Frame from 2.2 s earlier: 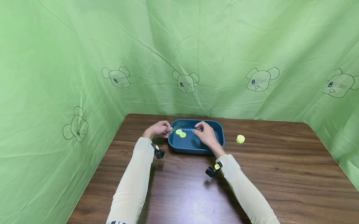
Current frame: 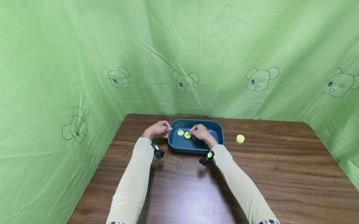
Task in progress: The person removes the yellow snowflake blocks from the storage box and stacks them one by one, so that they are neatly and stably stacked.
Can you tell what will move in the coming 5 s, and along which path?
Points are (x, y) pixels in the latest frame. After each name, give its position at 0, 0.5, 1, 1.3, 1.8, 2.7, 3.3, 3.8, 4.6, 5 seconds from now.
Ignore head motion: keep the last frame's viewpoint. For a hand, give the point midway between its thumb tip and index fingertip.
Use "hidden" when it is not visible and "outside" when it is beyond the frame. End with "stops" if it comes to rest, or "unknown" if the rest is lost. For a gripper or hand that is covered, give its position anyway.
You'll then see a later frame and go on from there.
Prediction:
yellow snowflake block: (187, 135) (193, 131) (202, 127) (209, 127) (224, 129) (242, 136) stops
right hand: (189, 133) (196, 129) (205, 125) (213, 125) (229, 127) (247, 135) (247, 137) (247, 136) (236, 126) (221, 125)

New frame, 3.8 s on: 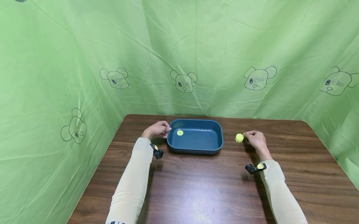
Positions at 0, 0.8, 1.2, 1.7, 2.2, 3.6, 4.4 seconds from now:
right hand: (245, 135) (234, 125) (220, 124) (203, 127) (190, 130) (179, 134) (182, 135)

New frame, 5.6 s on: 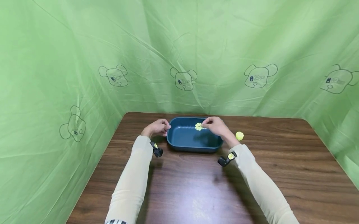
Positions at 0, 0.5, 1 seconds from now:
yellow snowflake block: (199, 126) (216, 128) (236, 131)
right hand: (202, 126) (220, 127) (239, 131)

